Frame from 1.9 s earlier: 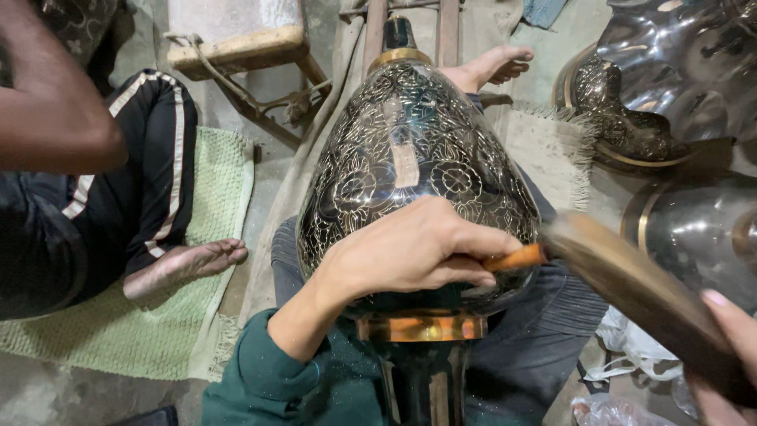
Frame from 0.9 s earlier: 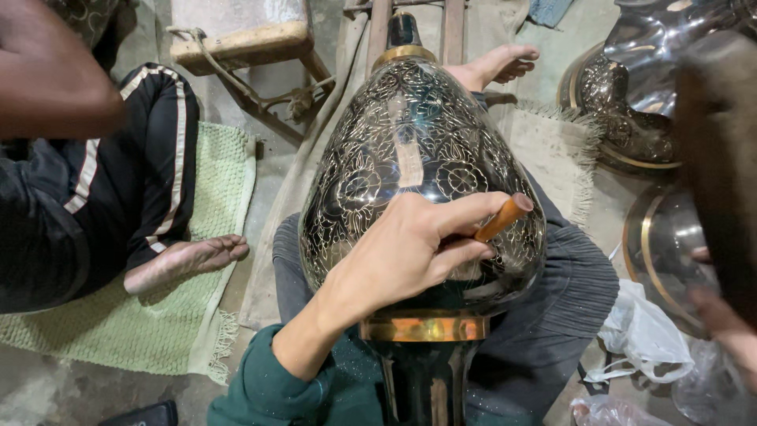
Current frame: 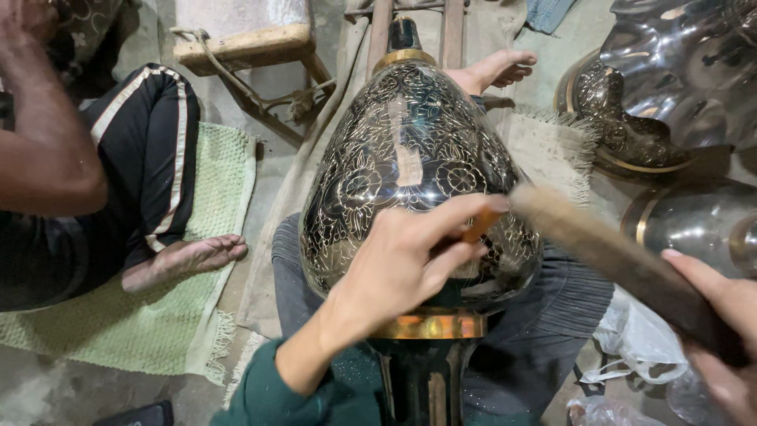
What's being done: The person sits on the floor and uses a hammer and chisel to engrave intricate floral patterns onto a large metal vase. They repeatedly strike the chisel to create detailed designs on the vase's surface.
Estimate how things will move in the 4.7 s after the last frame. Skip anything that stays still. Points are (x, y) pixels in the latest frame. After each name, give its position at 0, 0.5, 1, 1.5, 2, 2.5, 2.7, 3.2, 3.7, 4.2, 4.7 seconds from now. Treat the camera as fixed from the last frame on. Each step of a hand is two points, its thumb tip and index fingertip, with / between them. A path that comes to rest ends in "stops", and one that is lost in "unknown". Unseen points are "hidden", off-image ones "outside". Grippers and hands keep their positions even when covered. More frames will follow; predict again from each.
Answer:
orange-handled chisel: (477, 228) (447, 253) (422, 274) (399, 294) (431, 274) (466, 251) (489, 255) (521, 286) (520, 270) (497, 251) (455, 246)
flat wooden mallet stick: (627, 270) (642, 226) (554, 285) (529, 290) (530, 313) (615, 258) (678, 268) (606, 347) (633, 357) (586, 322) (664, 242)
left hand: (477, 249)/(493, 200) (453, 261)/(455, 232) (441, 274)/(425, 269) (434, 275)/(405, 263) (428, 279)/(416, 262) (471, 265)/(465, 249) (488, 276)/(513, 238) (497, 303)/(533, 280) (501, 294)/(533, 266) (492, 273)/(522, 243) (459, 256)/(464, 217)
right hand: (672, 322)/(672, 256) (675, 317)/(656, 241) (678, 330)/(646, 261) (670, 333)/(615, 256) (658, 342)/(613, 277) (689, 339)/(685, 274) (682, 353)/(697, 294) (621, 383)/(664, 345) (596, 372)/(634, 356) (629, 374)/(640, 316) (685, 312)/(685, 248)

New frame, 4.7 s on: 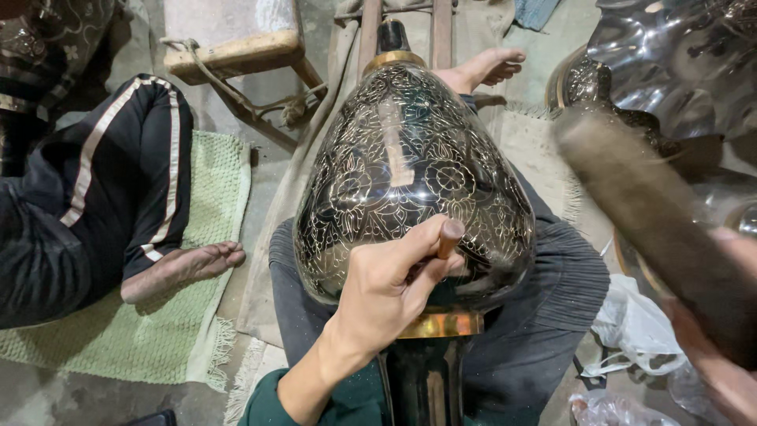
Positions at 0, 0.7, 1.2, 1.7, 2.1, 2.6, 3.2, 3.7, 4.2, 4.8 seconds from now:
orange-handled chisel: (446, 246) (423, 284) hidden hidden hidden hidden hidden (434, 212) (473, 199) (494, 210)
flat wooden mallet stick: (656, 237) (576, 254) (509, 299) (576, 287) (560, 311) (555, 331) (553, 328) (640, 312) (572, 261) (599, 223)
left hand: (450, 257)/(454, 217) (446, 273)/(418, 266) (421, 290)/(418, 284) (468, 289)/(472, 278) (437, 285)/(444, 281) (441, 301)/(451, 290) (452, 306)/(457, 297) (449, 228)/(445, 188) (479, 224)/(478, 166) (492, 236)/(500, 179)
right hand: (680, 306)/(678, 242) (678, 303)/(641, 239) (643, 347)/(619, 258) (683, 334)/(670, 279) (686, 353)/(666, 309) (668, 351)/(654, 310) (673, 365)/(656, 318) (560, 337)/(584, 325) (581, 323)/(600, 292) (659, 287)/(664, 257)

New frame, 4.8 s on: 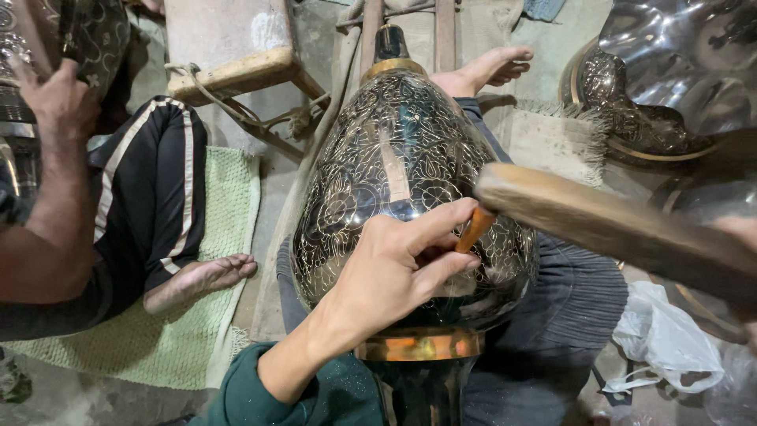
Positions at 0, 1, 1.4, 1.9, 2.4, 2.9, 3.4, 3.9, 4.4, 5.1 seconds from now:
orange-handled chisel: (471, 233) (513, 307) (514, 280) (515, 307) (494, 253) (431, 233) (455, 226) (459, 228) (448, 223) (429, 243)
flat wooden mallet stick: (615, 227) (682, 417) (571, 352) (644, 395) (634, 295) (600, 231) (652, 181) (656, 205) (606, 229) (583, 210)
left hand: (470, 259)/(474, 200) (484, 324)/(559, 304) (498, 303)/(563, 258) (482, 325)/(559, 312) (485, 282)/(519, 234) (446, 256)/(444, 206) (458, 256)/(458, 198) (458, 258)/(460, 200) (457, 253)/(454, 194) (443, 260)/(432, 229)
right hand: (685, 299)/(691, 265) (595, 380)/(623, 352) (573, 386)/(601, 360) (586, 386)/(621, 360) (648, 347)/(679, 315) (661, 291)/(677, 231) (662, 281)/(669, 226) (677, 276)/(686, 245) (682, 298)/(665, 232) (706, 265)/(679, 197)

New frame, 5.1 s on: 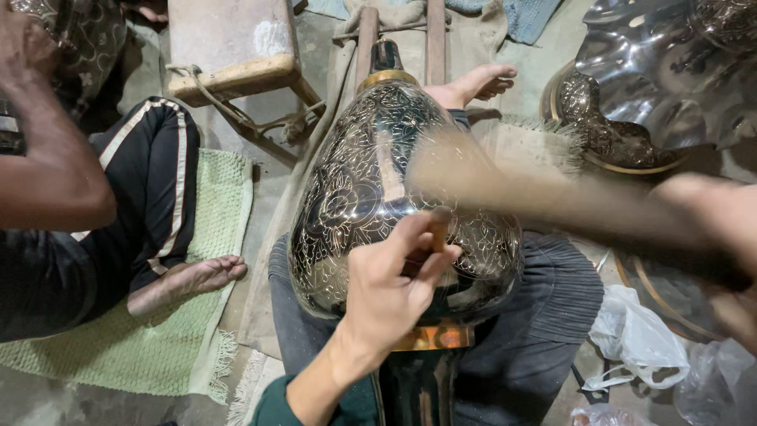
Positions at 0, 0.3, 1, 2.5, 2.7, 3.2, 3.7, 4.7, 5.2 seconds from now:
orange-handled chisel: (438, 237) (423, 250) (438, 234) (518, 262) (518, 259) (509, 242) (464, 216) (453, 220) (476, 239)
flat wooden mallet stick: (574, 213) (557, 244) (566, 192) (583, 329) (609, 326) (579, 304) (622, 231) (605, 240) (661, 234)
left hand: (450, 253)/(441, 224) (438, 255)/(420, 238) (452, 248)/(440, 218) (501, 289)/(541, 262) (499, 283)/(537, 254) (500, 267)/(528, 232) (468, 238)/(471, 185) (465, 248)/(468, 197) (471, 265)/(489, 217)
right hand: (684, 262)/(659, 200) (652, 290)/(658, 218) (675, 265)/(661, 213) (574, 373)/(603, 343) (578, 364)/(605, 350) (602, 369)/(617, 319) (640, 293)/(655, 243) (668, 302)/(661, 248) (641, 313)/(665, 266)

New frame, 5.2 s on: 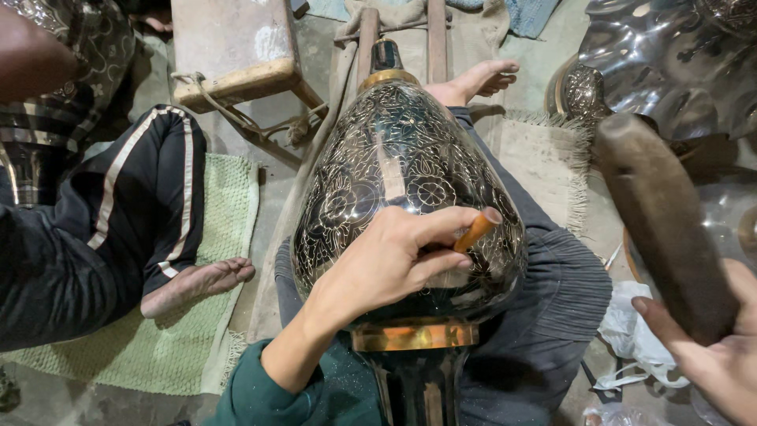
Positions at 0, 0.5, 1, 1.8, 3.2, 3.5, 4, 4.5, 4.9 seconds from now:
orange-handled chisel: (470, 235) (469, 234) (440, 240) (438, 255) (436, 232) (430, 229) (438, 232) (471, 233) (477, 236)
flat wooden mallet stick: (665, 227) (658, 221) (593, 243) (582, 256) (580, 268) (587, 242) (591, 223) (612, 236) (626, 252)
left hand: (466, 262)/(482, 213) (464, 259)/(476, 215) (447, 256)/(446, 216) (448, 267)/(445, 244) (450, 249)/(433, 207) (446, 247)/(430, 202) (449, 247)/(439, 205) (466, 256)/(486, 204) (470, 264)/(488, 213)
right hand: (646, 308)/(670, 260) (657, 292)/(664, 253) (687, 281)/(679, 234) (682, 293)/(676, 252) (649, 321)/(645, 260) (674, 283)/(662, 218) (672, 282)/(665, 223) (681, 301)/(673, 256) (673, 306)/(672, 273)

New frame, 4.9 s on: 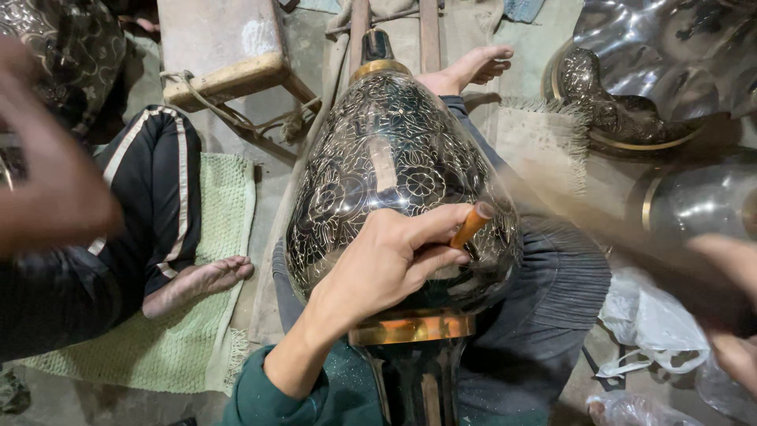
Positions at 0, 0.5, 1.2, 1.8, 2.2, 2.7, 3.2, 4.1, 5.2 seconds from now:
engraved black metal vase: (402, 220) (402, 220) (402, 220) (402, 220) (402, 220) (409, 226) (407, 227) (403, 227) (388, 239)
orange-handled chisel: (466, 231) (467, 241) (469, 257) (468, 263) (469, 265) (272, 222) (268, 219) (282, 234) (381, 243)
flat wooden mallet stick: (627, 243) (605, 250) (679, 254) (745, 256) (601, 292) (547, 342) (527, 342) (520, 356) (649, 335)
left hand: (461, 260)/(477, 207) (461, 266)/(473, 224) (466, 282)/(485, 239) (465, 288)/(487, 248) (466, 288)/(482, 254) (281, 224)/(285, 225) (278, 222)/(281, 223) (287, 240)/(294, 233) (406, 257)/(395, 235)
right hand: (676, 297)/(674, 263) (647, 311)/(669, 254) (669, 315)/(681, 287) (667, 310)/(697, 306) (653, 343)/(674, 287) (529, 386)/(558, 361) (481, 386)/(491, 357) (438, 394)/(498, 330) (607, 397)/(596, 359)

